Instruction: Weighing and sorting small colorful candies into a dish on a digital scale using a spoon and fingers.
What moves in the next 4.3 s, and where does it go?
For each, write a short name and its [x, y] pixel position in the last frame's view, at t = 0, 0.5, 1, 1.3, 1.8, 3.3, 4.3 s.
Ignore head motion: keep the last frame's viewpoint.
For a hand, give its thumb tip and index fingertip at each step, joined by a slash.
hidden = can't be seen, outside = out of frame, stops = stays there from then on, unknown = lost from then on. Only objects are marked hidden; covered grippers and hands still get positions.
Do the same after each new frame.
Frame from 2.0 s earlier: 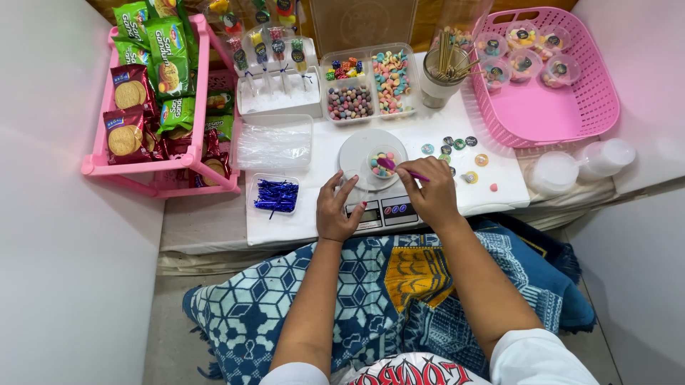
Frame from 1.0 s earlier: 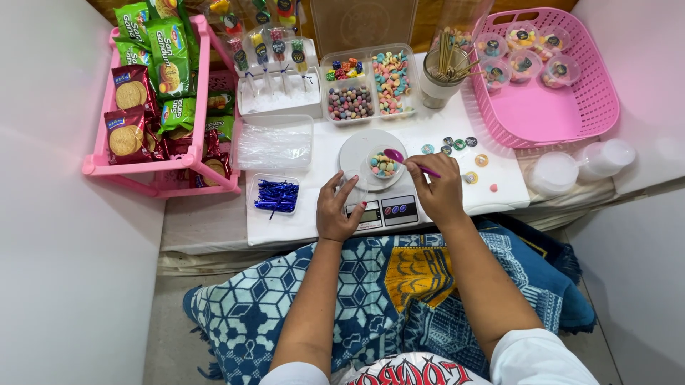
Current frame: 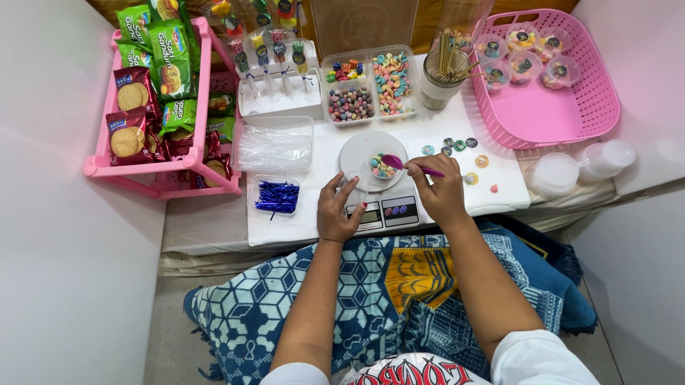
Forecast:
purple plastic spoon: [410, 167] [410, 165] [406, 168] [404, 173] [420, 159] [418, 107] [428, 146]
right hand: [410, 164]/[406, 167] [409, 162]/[407, 166] [404, 165]/[401, 167] [399, 168]/[398, 173] [420, 155]/[415, 158] [424, 106]/[420, 101] [446, 144]/[437, 140]

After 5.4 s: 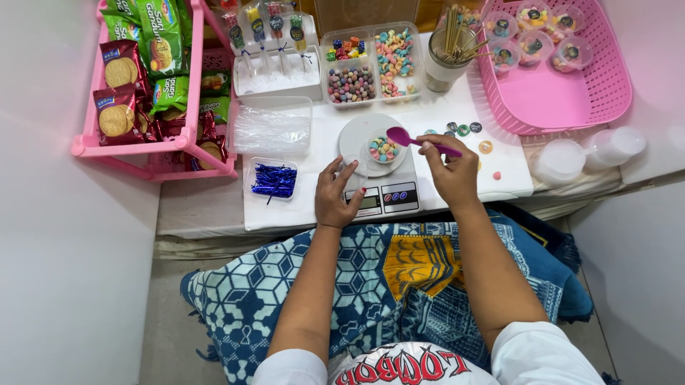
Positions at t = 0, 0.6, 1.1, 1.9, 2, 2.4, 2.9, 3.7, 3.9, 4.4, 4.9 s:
purple plastic spoon: [422, 144] [408, 150] [412, 149] [416, 146] [415, 148] [416, 150] [416, 150] [409, 154] [414, 149] [407, 151] [408, 152]
right hand: [424, 143]/[416, 140] [410, 151]/[404, 149] [414, 149]/[408, 147] [422, 145]/[413, 145] [418, 149]/[411, 147] [418, 147]/[412, 148] [418, 149]/[411, 149] [409, 154]/[405, 153] [416, 147]/[409, 147] [405, 153]/[401, 152] [406, 152]/[402, 151]

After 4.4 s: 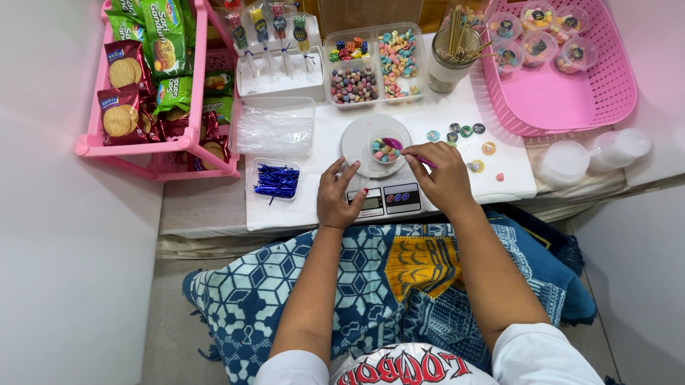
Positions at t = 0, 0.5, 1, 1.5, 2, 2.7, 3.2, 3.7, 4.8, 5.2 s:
purple plastic spoon: [409, 153] [410, 153] [426, 100] [415, 71] [390, 60] [404, 63] [417, 101] [419, 77] [429, 86] [420, 83]
right hand: [407, 154]/[403, 153] [408, 154]/[403, 152] [424, 101]/[420, 97] [414, 72]/[411, 68] [391, 66]/[387, 62] [406, 76]/[402, 63] [415, 107]/[411, 100] [417, 84]/[414, 76] [430, 84]/[425, 82] [421, 81]/[416, 80]

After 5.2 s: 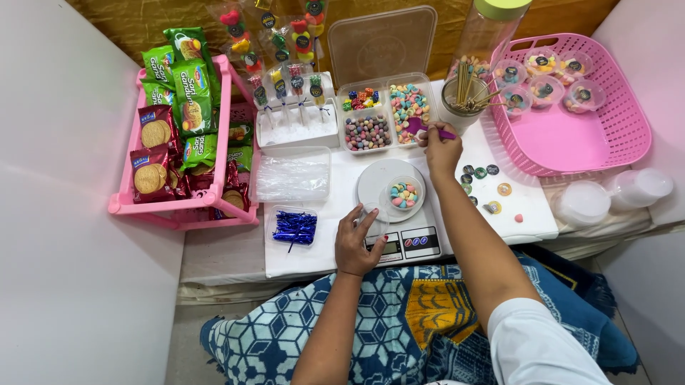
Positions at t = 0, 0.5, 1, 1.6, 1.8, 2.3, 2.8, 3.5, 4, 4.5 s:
purple plastic spoon: [430, 129] [438, 131] [442, 136] [448, 181] [438, 202] [438, 208] [445, 197] [436, 133] [431, 139] [440, 145]
right hand: [432, 128]/[427, 127] [437, 130]/[432, 128] [449, 135]/[445, 131] [459, 178]/[453, 176] [439, 203]/[435, 198] [438, 207]/[433, 203] [445, 196]/[441, 193] [438, 131]/[436, 128] [433, 138]/[431, 135] [451, 146]/[447, 142]

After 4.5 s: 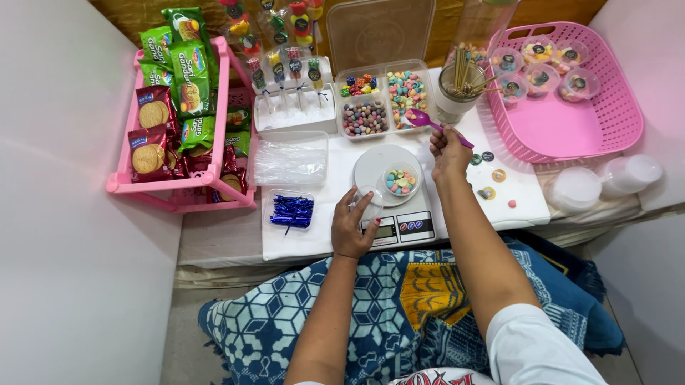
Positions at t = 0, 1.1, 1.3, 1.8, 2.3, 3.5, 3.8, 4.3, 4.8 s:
purple plastic spoon: [438, 127] [433, 185] [429, 187] [432, 187] [427, 188] [430, 189] [450, 154] [432, 117] [439, 124]
right hand: [449, 128]/[445, 125] [434, 185]/[429, 181] [428, 189]/[423, 186] [434, 187]/[428, 185] [425, 189]/[421, 187] [429, 188]/[425, 186] [455, 152]/[448, 148] [433, 117]/[432, 112] [448, 124]/[441, 120]

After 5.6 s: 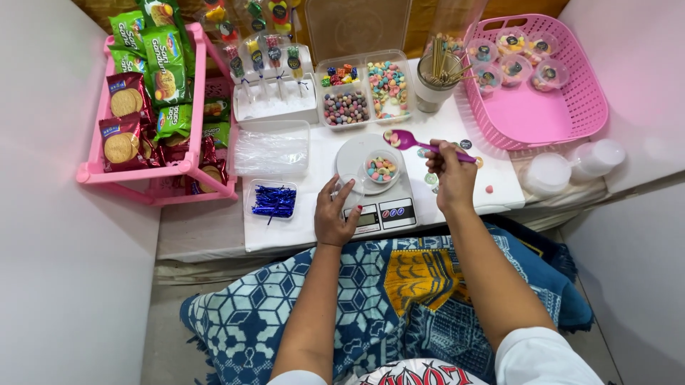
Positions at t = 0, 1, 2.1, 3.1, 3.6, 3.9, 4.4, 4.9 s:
purple plastic spoon: [428, 148] [415, 173] [411, 172] [414, 170] [412, 173] [410, 176] stops
right hand: [443, 144]/[435, 141] [418, 172]/[412, 171] [414, 172]/[407, 172] [417, 169]/[411, 168] [412, 172]/[406, 172] [409, 175]/[404, 176] stops

